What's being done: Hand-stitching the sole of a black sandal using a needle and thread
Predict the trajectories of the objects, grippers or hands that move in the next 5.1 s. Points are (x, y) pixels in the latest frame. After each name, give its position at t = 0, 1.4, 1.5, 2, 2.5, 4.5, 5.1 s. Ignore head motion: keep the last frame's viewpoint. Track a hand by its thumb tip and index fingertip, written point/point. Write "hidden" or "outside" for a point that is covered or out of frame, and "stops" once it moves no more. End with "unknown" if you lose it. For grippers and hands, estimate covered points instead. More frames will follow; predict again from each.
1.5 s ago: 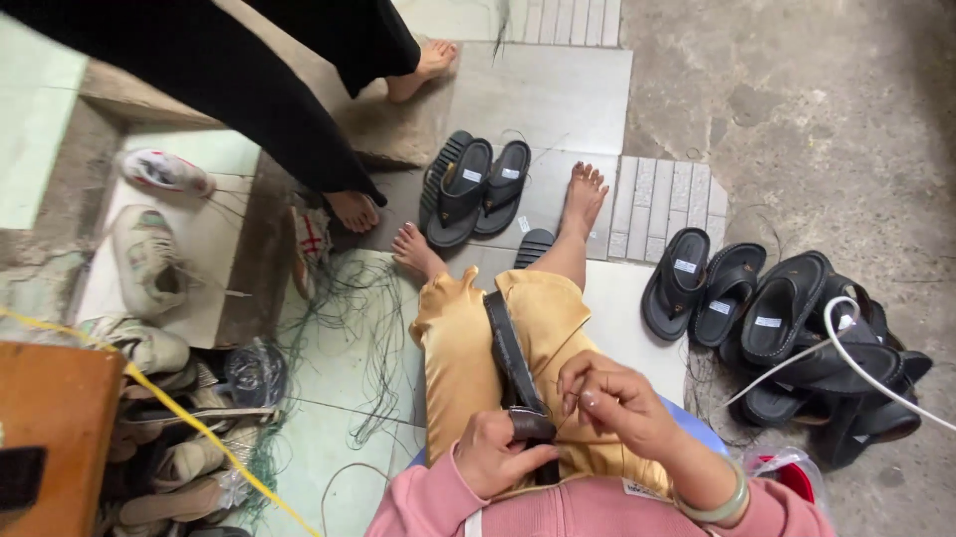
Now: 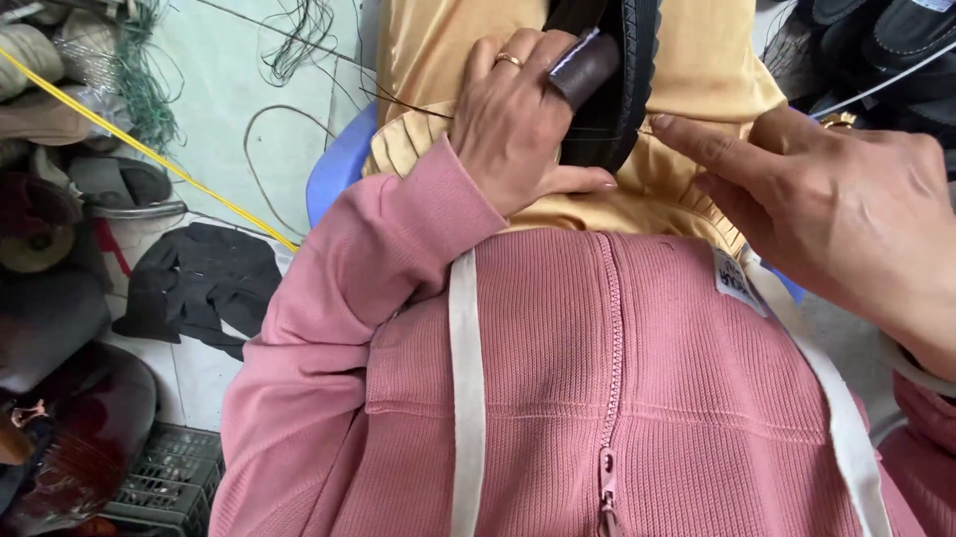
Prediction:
black sandal: (609, 67) (616, 85) (619, 88) (621, 85) (620, 83) (619, 62) (606, 82)
stitching awl with brass collar: (680, 139) (669, 148) (667, 148) (846, 248) (811, 169) (691, 137) (679, 141)
dark sewing thread: (411, 104) (596, 59) (603, 50) (712, 173) (711, 139) (742, 33) (502, 82)
left hand: (609, 193)/(592, 67) (598, 169)/(601, 148) (599, 141)/(604, 94) (627, 146)/(630, 111) (621, 136)/(587, 116) (638, 25)/outside (505, 74)/(452, 11)
right hand: (707, 166)/(667, 106) (655, 163)/(676, 96) (652, 162)/(664, 99) (826, 256)/(806, 189) (723, 172)/(808, 120) (639, 117)/(651, 143) (697, 172)/(667, 110)

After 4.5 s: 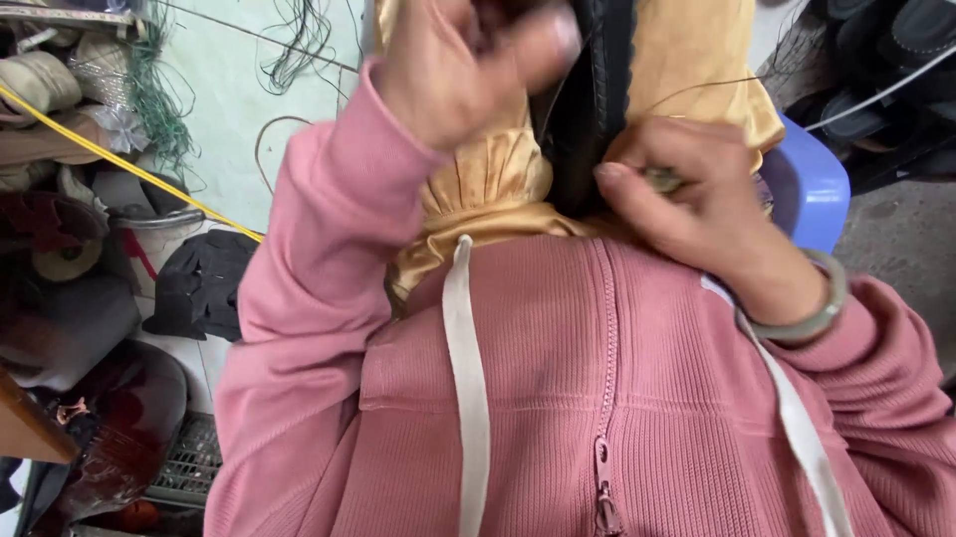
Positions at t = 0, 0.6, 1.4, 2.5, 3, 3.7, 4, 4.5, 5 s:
black sandal: (590, 97) (579, 117) (588, 102) (593, 110) (598, 106) (566, 87) (554, 122) (541, 131) (537, 121)
stitching awl with brass collar: (657, 179) (653, 172) (634, 163) (732, 261) (759, 185) (771, 188) (689, 194) (606, 200) (573, 192)
dark sewing thread: (695, 90) (475, 129) (420, 99) (682, 190) (660, 170) (704, 179) (675, 121) (424, 174) (383, 152)
left hand: (595, 83)/(581, 41) (477, 123)/(421, 67) (597, 198)/(559, 138) (567, 142)/(591, 107) (627, 203)/(568, 137) (581, 170)/(539, 162) (521, 201)/(483, 209) (254, 142)/(213, 123) (513, 219)/(469, 200)
right hand: (606, 162)/(620, 184) (671, 201)/(639, 143) (637, 185)/(663, 175) (741, 276)/(721, 241) (700, 186)/(702, 188) (721, 225)/(717, 247) (773, 124)/(781, 110) (602, 217)/(577, 171) (587, 216)/(543, 168)

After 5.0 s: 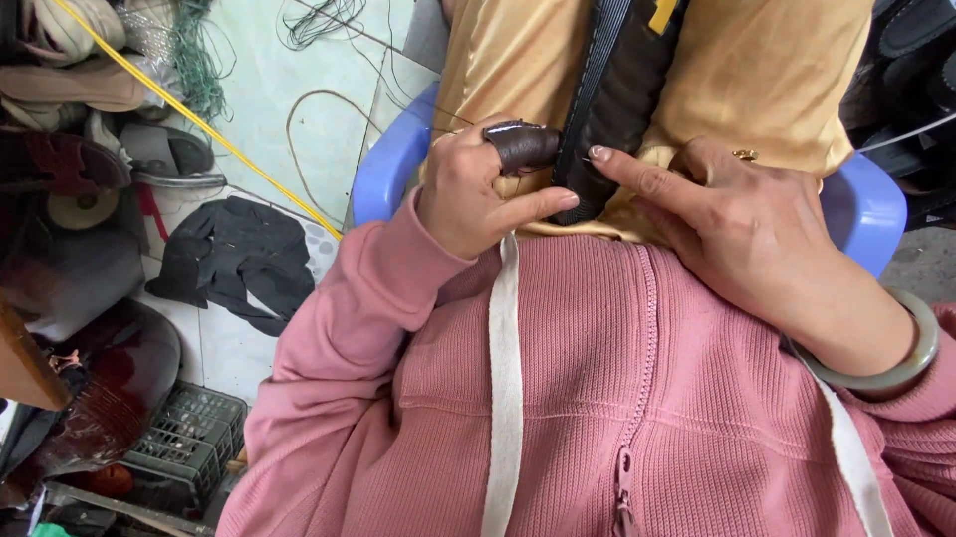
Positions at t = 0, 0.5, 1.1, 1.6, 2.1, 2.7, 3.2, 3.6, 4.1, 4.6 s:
stitching awl with brass collar: (635, 179) (633, 174) (631, 167) (632, 176) (828, 205) (860, 233) (630, 184) (631, 180) (641, 172) (638, 170)
dark sewing thread: (448, 115) (426, 131) (490, 143) (442, 118) (700, 173) (457, 121) (763, 167) (443, 128) (443, 133) (562, 151)
left hand: (572, 198)/(527, 176) (574, 187)/(573, 159) (540, 238)/(557, 215) (540, 169)/(540, 117) (597, 190)/(554, 116) (573, 187)/(538, 174) (584, 196)/(576, 124) (586, 202)/(578, 151) (585, 209)/(579, 130) (542, 173)/(547, 124)
right hand: (644, 206)/(608, 150) (596, 170)/(602, 153) (613, 183)/(627, 114) (608, 193)/(605, 127) (792, 224)/(763, 154) (794, 248)/(787, 170) (626, 203)/(603, 156) (641, 190)/(614, 148) (613, 185)/(632, 145) (615, 195)/(626, 127)

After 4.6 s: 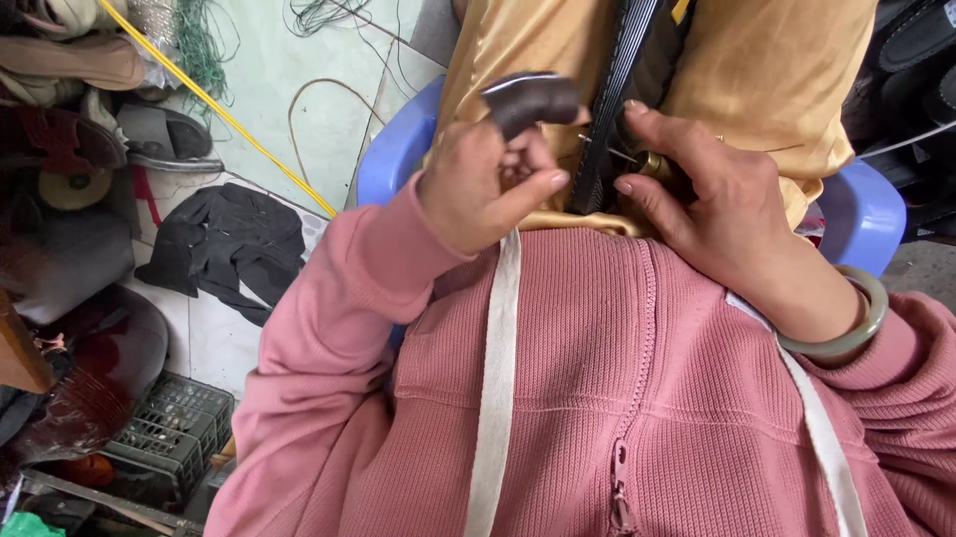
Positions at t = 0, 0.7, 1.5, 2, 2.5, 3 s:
black sandal: (630, 82) (625, 93) (654, 82) (682, 35) stops
stitching awl with brass collar: (648, 161) (794, 159) (929, 214) (717, 166) (704, 170) (732, 154)
dark sewing thread: (575, 137) (696, 180) (729, 178) (625, 183) hidden hidden
left hand: (553, 160)/(562, 110) (591, 168)/(581, 54) (629, 198)/(603, 69) (711, 184)/(729, 137) (709, 203)/(729, 143) (568, 44)/outside
right hand: (623, 185)/(639, 118) (838, 137)/(820, 105) (852, 210)/(882, 194) (705, 217)/(753, 79) (683, 215)/(750, 66) (715, 176)/(739, 112)

